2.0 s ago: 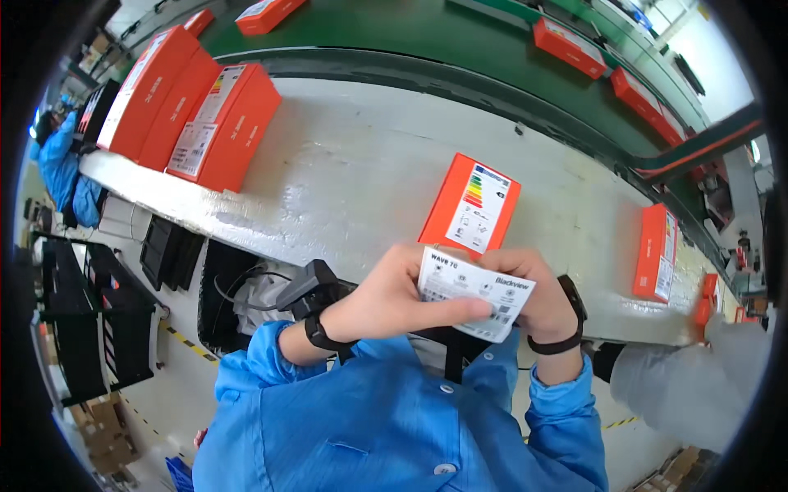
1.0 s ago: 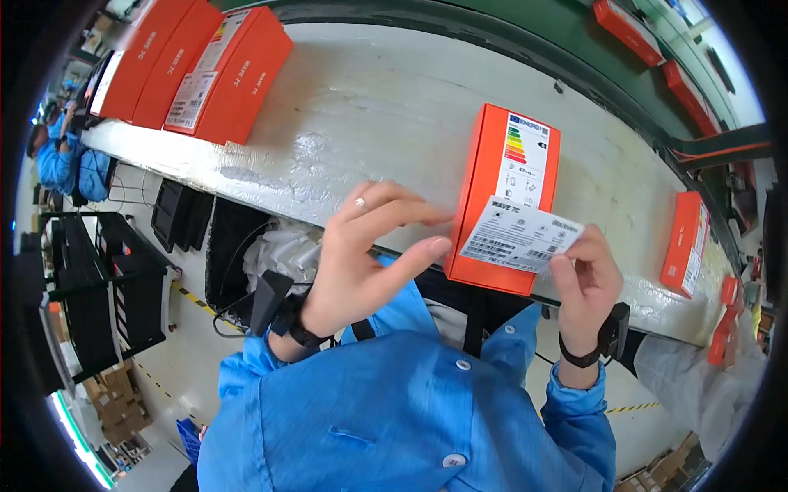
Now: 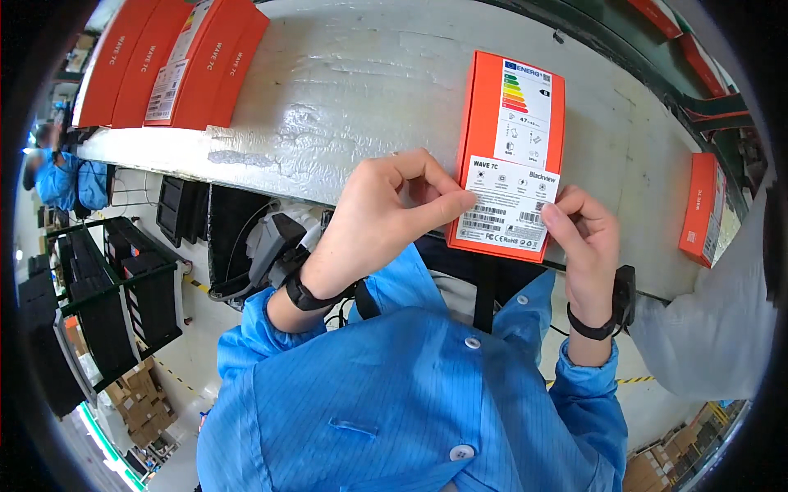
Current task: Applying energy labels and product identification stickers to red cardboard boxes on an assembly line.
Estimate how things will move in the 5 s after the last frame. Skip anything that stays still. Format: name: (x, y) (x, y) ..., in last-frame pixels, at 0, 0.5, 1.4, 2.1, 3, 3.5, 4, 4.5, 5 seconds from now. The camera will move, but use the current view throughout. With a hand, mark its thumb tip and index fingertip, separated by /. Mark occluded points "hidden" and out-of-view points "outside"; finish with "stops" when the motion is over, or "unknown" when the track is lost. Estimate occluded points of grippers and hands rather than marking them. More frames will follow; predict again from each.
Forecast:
red phone box: (508, 155) (508, 155) (508, 155) (501, 166) (530, 144) (575, 146) outside outside outside
red phone box: outside outside outside outside outside outside outside (457, 124) (471, 119)
white barcode sticker: (507, 204) (510, 204) (513, 210) (513, 211) (570, 187) (604, 11) outside hidden hidden
white barcode sticker: outside outside outside outside outside outside outside (469, 125) (572, 140)
left hand: (466, 203)/(448, 207) (464, 203)/(446, 204) (465, 207)/(441, 206) (523, 81)/(515, 83) outside outside (368, 52)/(330, 3) (460, 237)/(449, 146) (512, 181)/(497, 122)
right hand: (545, 208)/(545, 223) (542, 211)/(546, 225) (536, 217)/(553, 227) (525, 188)/(554, 220) (448, 215)/(508, 128) (542, 189)/(550, 111) outside (479, 153)/(523, 127) (534, 184)/(536, 182)

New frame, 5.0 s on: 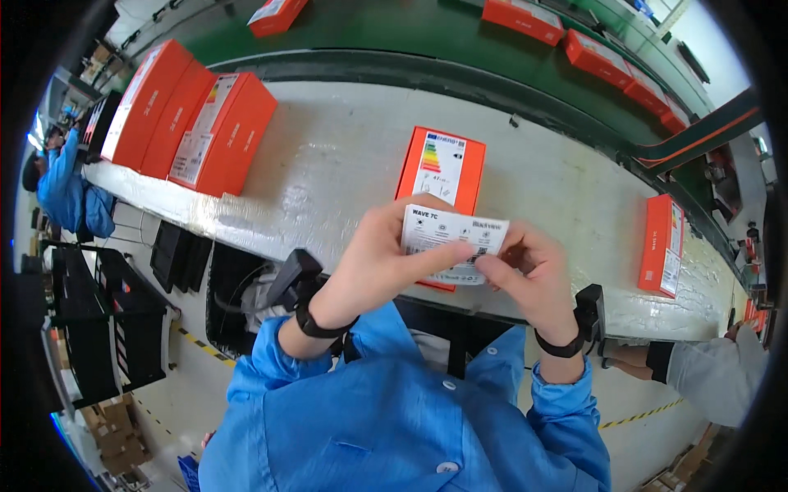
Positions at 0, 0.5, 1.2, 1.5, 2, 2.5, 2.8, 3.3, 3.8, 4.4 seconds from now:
white barcode sticker: (453, 245) (442, 278) (368, 283) (450, 254) (407, 238) (413, 236) (414, 239) (421, 242) (427, 244) (429, 245)
left hand: (461, 256)/(453, 210) (460, 275)/(463, 242) (389, 282)/(368, 289) (253, 276)/(240, 278) (392, 239)/(386, 239) (399, 241)/(392, 247) (399, 243)/(390, 249) (401, 247)/(390, 249) (401, 247)/(388, 249) (396, 240)/(373, 228)
right hand: (481, 256)/(485, 254) (500, 260)/(492, 262) (454, 285)/(464, 282) (498, 271)/(505, 271) (474, 250)/(478, 257) (466, 247)/(471, 260) (463, 246)/(469, 262) (463, 247)/(469, 262) (461, 250)/(468, 262) (455, 255)/(469, 262)

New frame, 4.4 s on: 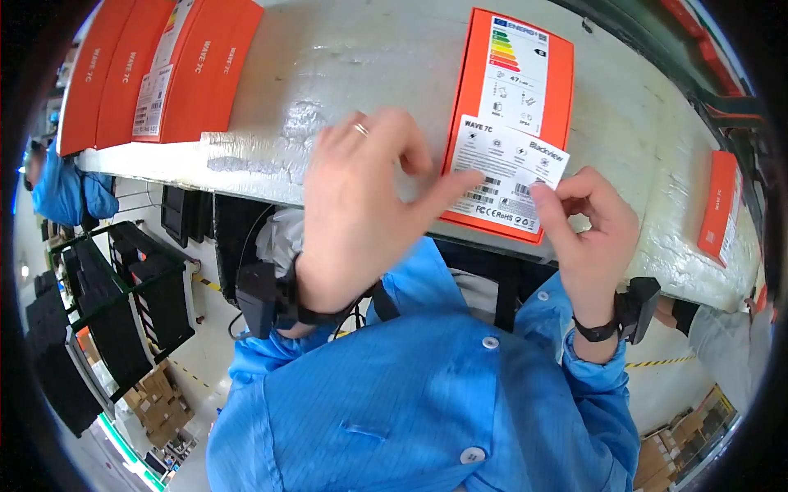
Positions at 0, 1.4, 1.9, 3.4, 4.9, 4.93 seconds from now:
red phone box: (510, 125) outside hidden hidden hidden hidden
red phone box: hidden hidden outside (576, 125) stops
white barcode sticker: hidden hidden outside (663, 251) (585, 215) (603, 198)
white sticker backing paper: hidden hidden hidden hidden (371, 255) (331, 242)
left hand: (449, 166)/(416, 150) (472, 53)/(453, 19) outside (596, 220)/(588, 175) (375, 252)/(341, 260) (322, 242)/(302, 248)
right hand: (531, 189)/(548, 199) (625, 27)/outside (550, 55)/(557, 22) (629, 213)/(625, 206) (608, 213)/(619, 217) (623, 207)/(633, 211)

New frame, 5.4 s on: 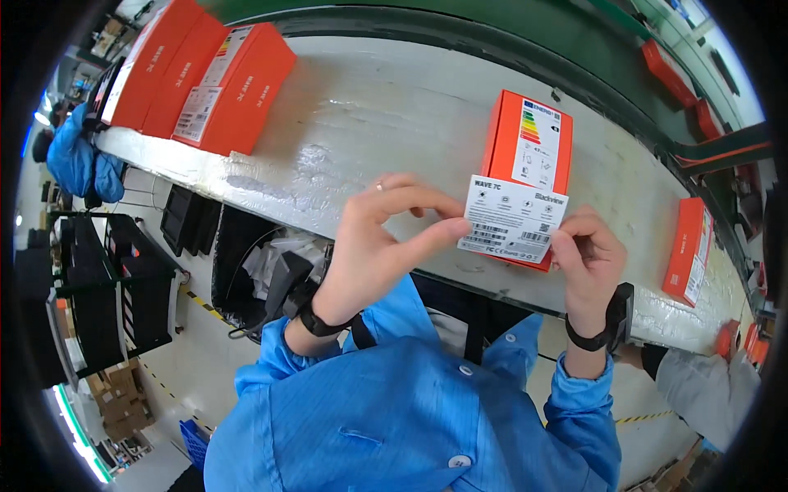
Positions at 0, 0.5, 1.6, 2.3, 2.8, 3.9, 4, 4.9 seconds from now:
white barcode sticker: (512, 220) (525, 210) (527, 215) (526, 218) (527, 216) (518, 210) stops
left hand: (442, 222)/(441, 211) (490, 207)/(474, 215) (486, 212)/(473, 217) (488, 211)/(473, 213) (487, 212)/(472, 219) (485, 203)/(474, 211) (485, 204)/(473, 211) (480, 205)/(465, 211)
right hand: (550, 237)/(555, 237) (556, 217)/(554, 231) (553, 223)/(552, 235) (553, 237)/(563, 239) (561, 224)/(565, 230) (551, 227)/(554, 230) stops

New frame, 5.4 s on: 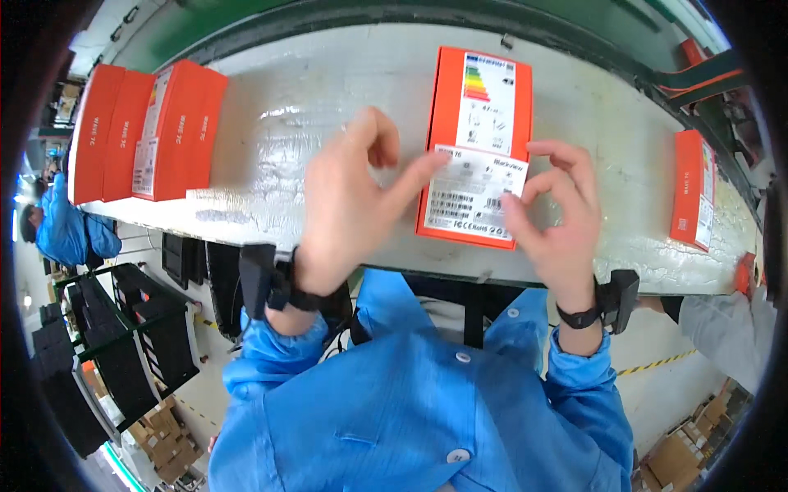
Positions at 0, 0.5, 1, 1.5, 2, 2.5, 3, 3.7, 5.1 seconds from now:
red phone box: (478, 148) (498, 161) (586, 68) hidden hidden hidden hidden hidden hidden
red phone box: (693, 189) (693, 189) (693, 189) (695, 171) (528, 159) hidden hidden hidden hidden
red phone box: (92, 133) (92, 133) (92, 133) (92, 133) (92, 133) (92, 133) (91, 125) (463, 156) hidden
white barcode sticker: (474, 192) (587, 218) outside hidden hidden hidden hidden hidden hidden
left hand: (432, 158)/(396, 150) (450, 106)/(423, 98) (414, 58)/(403, 63) (430, 89)/(419, 86) (420, 78)/(414, 75) (385, 50)/(382, 52) (111, 115)/(76, 108) (438, 177)/(397, 116) (197, 155)/(169, 142)
right hand: (511, 192)/(533, 197) (504, 230)/(551, 160) (557, 128)/(544, 52) (659, 135)/(685, 111) (550, 203)/(549, 109) (484, 46)/(473, 7) (481, 74)/(479, 45) (467, 166)/(489, 91) (430, 64)/(429, 35)

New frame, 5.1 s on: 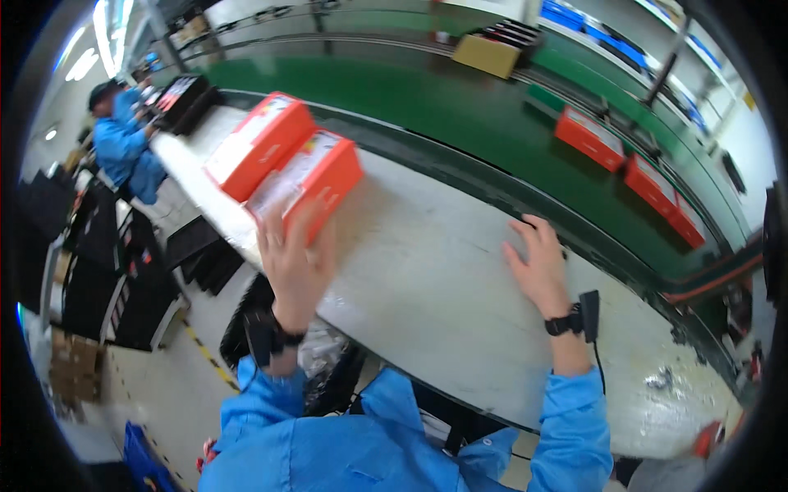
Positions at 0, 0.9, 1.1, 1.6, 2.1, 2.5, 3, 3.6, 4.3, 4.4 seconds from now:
red phone box: (302, 180) (501, 233) (516, 261) (462, 327) (644, 177) stops
red phone box: (335, 197) (335, 197) (335, 197) (339, 215) (355, 223) (376, 230) (528, 314) (533, 308) (552, 308) (553, 306)
red phone box: hidden (305, 191) (305, 191) (305, 191) (305, 191) (305, 191) (305, 191) (324, 193) (364, 268) (362, 263)
left hand: (324, 229)/(314, 205) (502, 295)/(493, 237) (496, 313)/(500, 278) (351, 228)/(323, 173) (360, 238)/(341, 189) (378, 223)/(364, 192) (415, 296)/(405, 307) (340, 227)/(311, 184) (378, 240)/(378, 206) (375, 239)/(376, 206)
right hand: (506, 247)/(515, 225) (510, 254)/(523, 220) (507, 264)/(517, 230) (462, 367)/(440, 316) (534, 187)/(543, 146) (480, 277)/(483, 252) (487, 329)/(497, 256) (505, 332)/(518, 261) (507, 315)/(522, 263) (505, 313)/(520, 263)

